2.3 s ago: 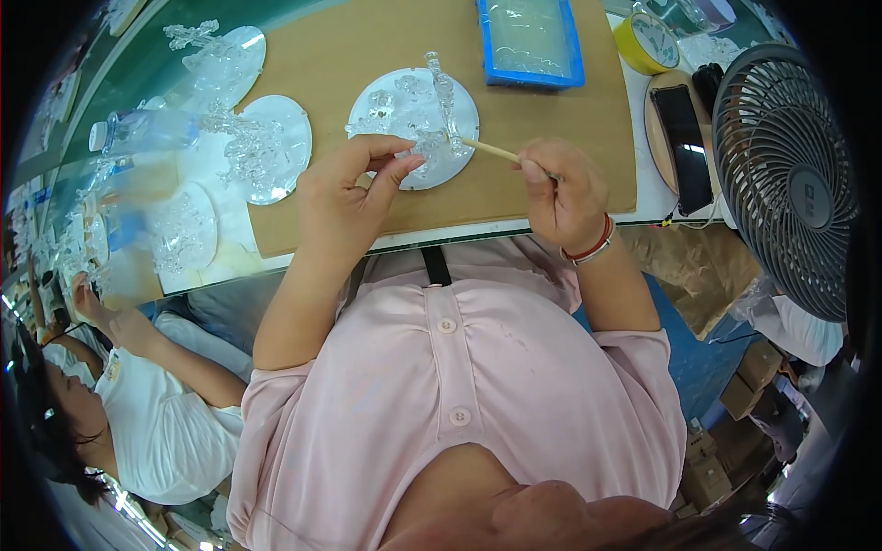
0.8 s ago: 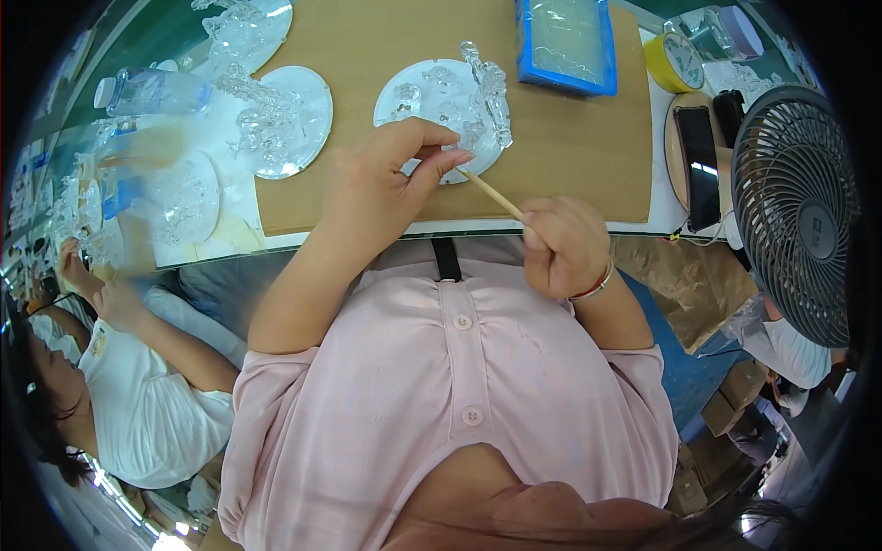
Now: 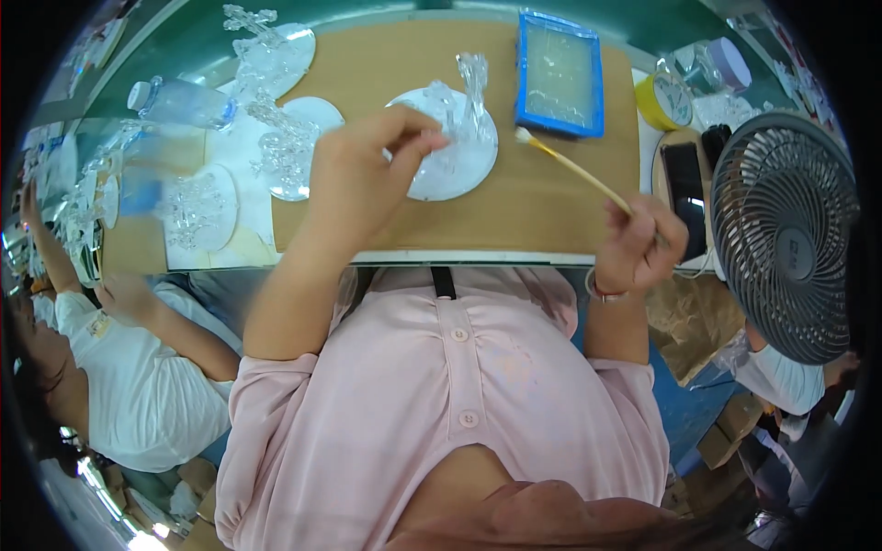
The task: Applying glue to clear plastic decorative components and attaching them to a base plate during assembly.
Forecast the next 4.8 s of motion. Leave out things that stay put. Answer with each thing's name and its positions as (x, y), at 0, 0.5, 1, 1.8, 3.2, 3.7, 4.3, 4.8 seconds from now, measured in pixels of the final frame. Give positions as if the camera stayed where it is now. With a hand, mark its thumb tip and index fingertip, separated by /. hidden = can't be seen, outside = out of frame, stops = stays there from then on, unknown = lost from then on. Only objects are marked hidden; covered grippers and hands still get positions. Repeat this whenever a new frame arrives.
wooden glue brush: (579, 171) (625, 212) (626, 196) (601, 117) (509, 199) (496, 184) (496, 190) (469, 175)
clear ornament on round base: (445, 141) outside outside stops
clear ornament on round base: (274, 61) (274, 61) (277, 59) (449, 159) stops
left hand: (437, 132)/(431, 123) outside (233, 32)/(236, 21) (413, 139)/(409, 106) (410, 141)/(410, 124) (416, 139)/(412, 125) stops
right hand: (635, 215)/(638, 201) (680, 272)/(681, 253) (677, 254)/(682, 243) (637, 117)/(637, 116) (532, 214)/(540, 209) (513, 209)/(517, 199) (548, 212)/(543, 200) (506, 177)/(498, 170)

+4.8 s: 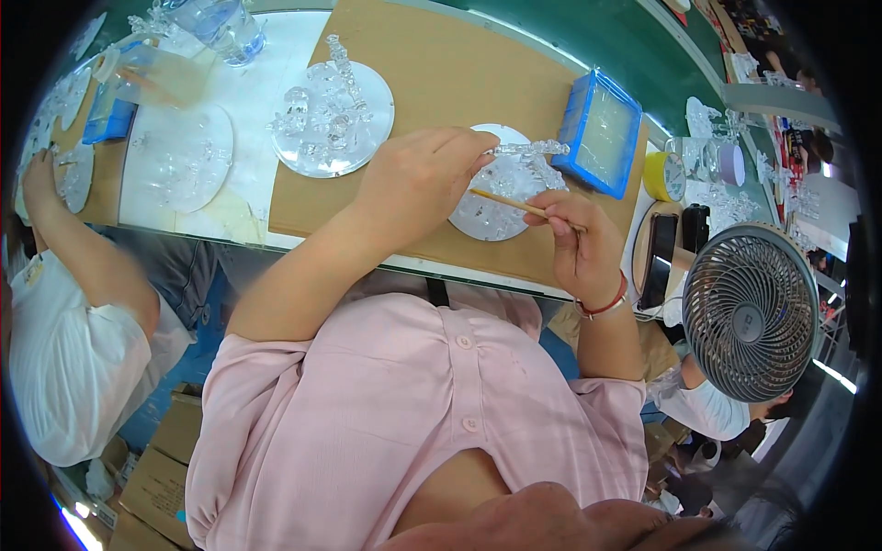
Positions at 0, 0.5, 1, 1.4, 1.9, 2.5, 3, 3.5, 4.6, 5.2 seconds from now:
wooden glue brush: (521, 207) (496, 213) (515, 184) (522, 181) (530, 173) (551, 197) (561, 220) (579, 209) (583, 238) (636, 237)
clear ornament on round base: (498, 182) (499, 182) (496, 183) (499, 186) (516, 184) (524, 187) (529, 188) (537, 191) (544, 196) (541, 190)
left hand: (488, 160)/(491, 145) (486, 162)/(492, 147) (489, 158)/(495, 144) (486, 165)/(494, 147) (481, 156)/(490, 143) (481, 157)/(489, 145) (489, 155)/(489, 143) (483, 151)/(503, 144) (480, 150)/(490, 136) outside
right hand: (556, 220)/(551, 212) (499, 253)/(504, 247) (531, 210)/(525, 204) (547, 193)/(545, 190) (537, 185)/(547, 178) (553, 222)/(563, 210) (572, 229)/(575, 226) (592, 214)/(593, 211) (606, 254)/(605, 246) (658, 267)/(657, 253)

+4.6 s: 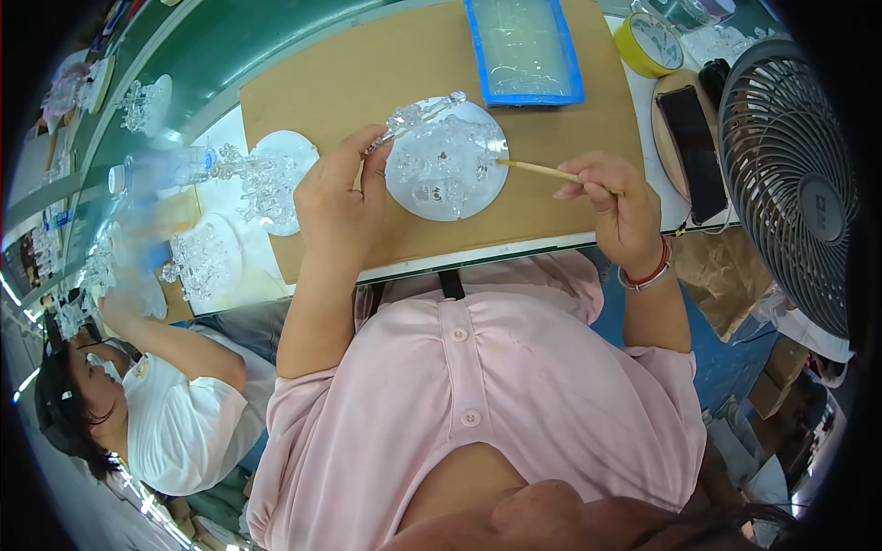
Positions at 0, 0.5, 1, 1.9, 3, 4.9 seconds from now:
wooden glue brush: (549, 171) (601, 140) (593, 95) (610, 100) (554, 175) (547, 219)
clear ornament on round base: (445, 158) (436, 155) (436, 155) (436, 155) (443, 161) (438, 194)
clear ornament on round base: (147, 105) (147, 105) (190, 64) (289, 44) (331, 92) (331, 92)
left hand: (383, 146)/(378, 131) (191, 67)/(187, 36) (173, 40)/(166, 25) (223, 23)/(219, 26) (400, 145)/(386, 134) (427, 254)/(421, 238)
right hand: (588, 176)/(581, 168) (650, 167)/(644, 146) (631, 100)/(621, 90) (656, 106)/(648, 97) (593, 176)/(587, 168) (592, 232)/(583, 232)

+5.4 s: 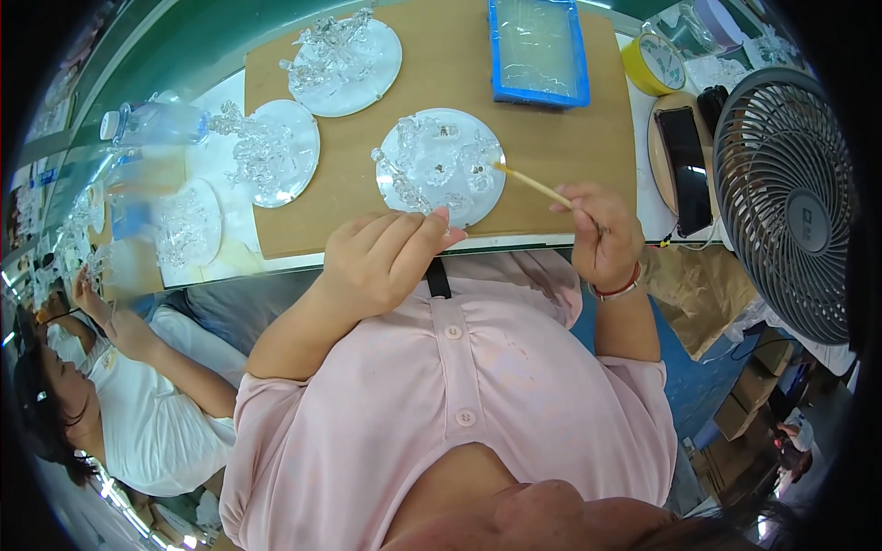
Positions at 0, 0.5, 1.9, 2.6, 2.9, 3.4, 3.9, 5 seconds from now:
wooden glue brush: (543, 190) (547, 204) (569, 170) (552, 169) (549, 194) (539, 216) (554, 202) (578, 195)
clear ornament on round base: (440, 168) (445, 157) (433, 155) (441, 158) (442, 159) (449, 167) (446, 173) (457, 168)
left hand: (451, 232)/(443, 212) (445, 235)/(415, 196) (393, 191)/(389, 173) (402, 193)/(396, 177) (411, 196)/(403, 181) (434, 211)/(426, 187) (428, 206)/(420, 184) (458, 203)/(446, 192)
right hand: (580, 206)/(576, 199) (580, 225)/(578, 218) (618, 176)/(613, 170) (585, 173)/(581, 167) (586, 194)/(582, 190) (576, 220)/(571, 217) (588, 216)/(584, 211) (608, 208)/(601, 205)

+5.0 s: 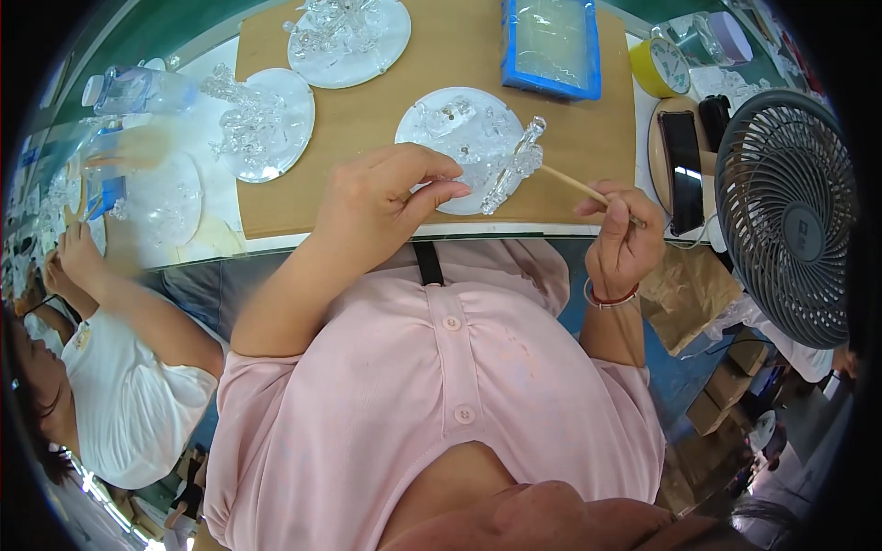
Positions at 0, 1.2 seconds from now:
wooden glue brush: (582, 187) (531, 208)
right hand: (611, 203)/(604, 198) (562, 215)/(560, 212)

